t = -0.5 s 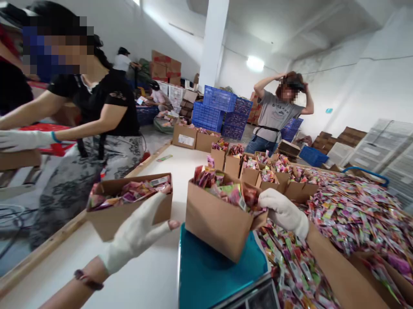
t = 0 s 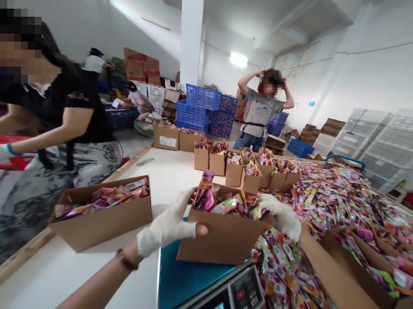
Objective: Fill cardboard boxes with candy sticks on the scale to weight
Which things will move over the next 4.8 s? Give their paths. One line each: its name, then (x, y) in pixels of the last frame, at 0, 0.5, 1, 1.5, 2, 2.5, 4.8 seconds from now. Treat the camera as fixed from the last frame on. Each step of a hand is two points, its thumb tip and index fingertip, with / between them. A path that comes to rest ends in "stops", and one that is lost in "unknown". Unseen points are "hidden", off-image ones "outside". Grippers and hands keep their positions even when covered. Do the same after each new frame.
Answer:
cardboard box of candy sticks: (226, 225) (223, 229) (223, 229) (223, 229) (223, 229) (223, 229) (87, 229)
handful of candy sticks: hidden hidden (228, 206) (280, 183) (308, 204) (246, 191) hidden
left hand: (204, 227)/(198, 188) (166, 261)/(154, 206) (167, 271)/(156, 210) (192, 255)/(180, 199) unknown
right hand: (263, 213)/(257, 216) (259, 194)/(258, 180) (228, 210)/(227, 205) (291, 174)/(288, 169) (316, 198)/(316, 194) (267, 184)/(264, 175) (258, 173)/(260, 170)

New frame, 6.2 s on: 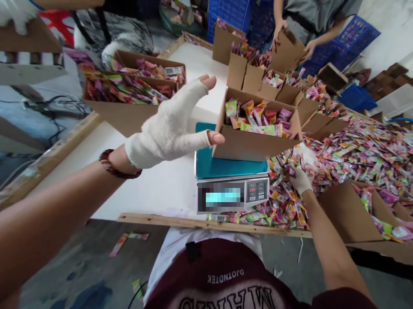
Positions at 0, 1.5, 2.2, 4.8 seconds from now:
cardboard box of candy sticks: (256, 129) (256, 129) (256, 129) (130, 86)
small bunch of candy sticks: hidden (289, 178) (339, 92) hidden
left hand: (219, 144)/(212, 82) (206, 122)/(203, 102) (229, 127)/(227, 119) (136, 87)/(143, 86)
right hand: (285, 179)/(286, 169) (284, 185)/(285, 181) (334, 119)/(327, 109) (272, 96)/(274, 98)

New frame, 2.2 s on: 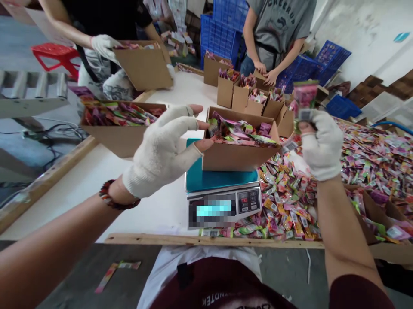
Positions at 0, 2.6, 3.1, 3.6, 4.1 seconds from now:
cardboard box of candy sticks: (240, 142) (128, 111) stops
cardboard box of candy sticks: hidden (257, 111) (237, 137) (242, 138) (242, 138)
left hand: (207, 139)/(206, 133) (133, 111)/(140, 110) (192, 104)/(188, 88) (196, 116)/(194, 98) (228, 105)/(226, 99)
right hand: (303, 125)/(297, 117) (260, 109)/(261, 111) (258, 152)/(263, 151) (275, 188)/(278, 179) (294, 179)/(290, 173)

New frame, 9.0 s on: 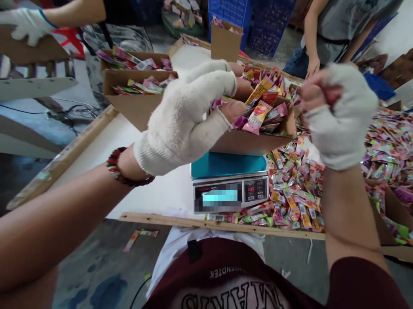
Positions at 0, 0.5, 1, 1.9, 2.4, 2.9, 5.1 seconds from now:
cardboard box of candy sticks: (255, 120) (255, 120) (255, 120) (255, 120) (255, 120) (248, 114) (121, 126)
cardboard box of candy sticks: hidden hidden hidden hidden (249, 71) (249, 71) (239, 89)
wrapped candy stick: hidden (255, 211) (312, 149) hidden hidden hidden hidden
left hand: (239, 107)/(247, 90) (150, 167)/(152, 164) (164, 188)/(163, 189) (156, 179)/(158, 177) (264, 159)/(265, 149) (256, 132)/(243, 129) (114, 132)/(120, 134)
right hand: (300, 95)/(294, 91) (266, 217)/(260, 211) (306, 153)/(299, 147) (302, 185)/(298, 184) (297, 118)/(295, 109) (274, 183)/(276, 178) (224, 87)/(228, 87)

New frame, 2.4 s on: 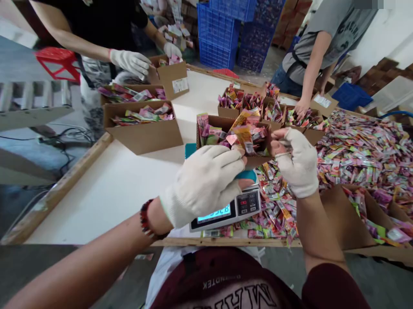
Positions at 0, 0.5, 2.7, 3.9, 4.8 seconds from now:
cardboard box of candy sticks: (234, 139) (233, 139) (120, 154) (121, 135) (121, 135)
cardboard box of candy sticks: (230, 103) (230, 103) (228, 111) (233, 155) (226, 153)
left hand: (246, 181)/(247, 172) (241, 155)/(230, 151) (115, 161)/(120, 161) (209, 168)/(190, 124) (213, 164)/(199, 100)
right hand: (272, 143)/(270, 135) (267, 194)/(269, 189) (214, 110)/(218, 109) (277, 155)/(264, 153) (231, 150)/(235, 145)

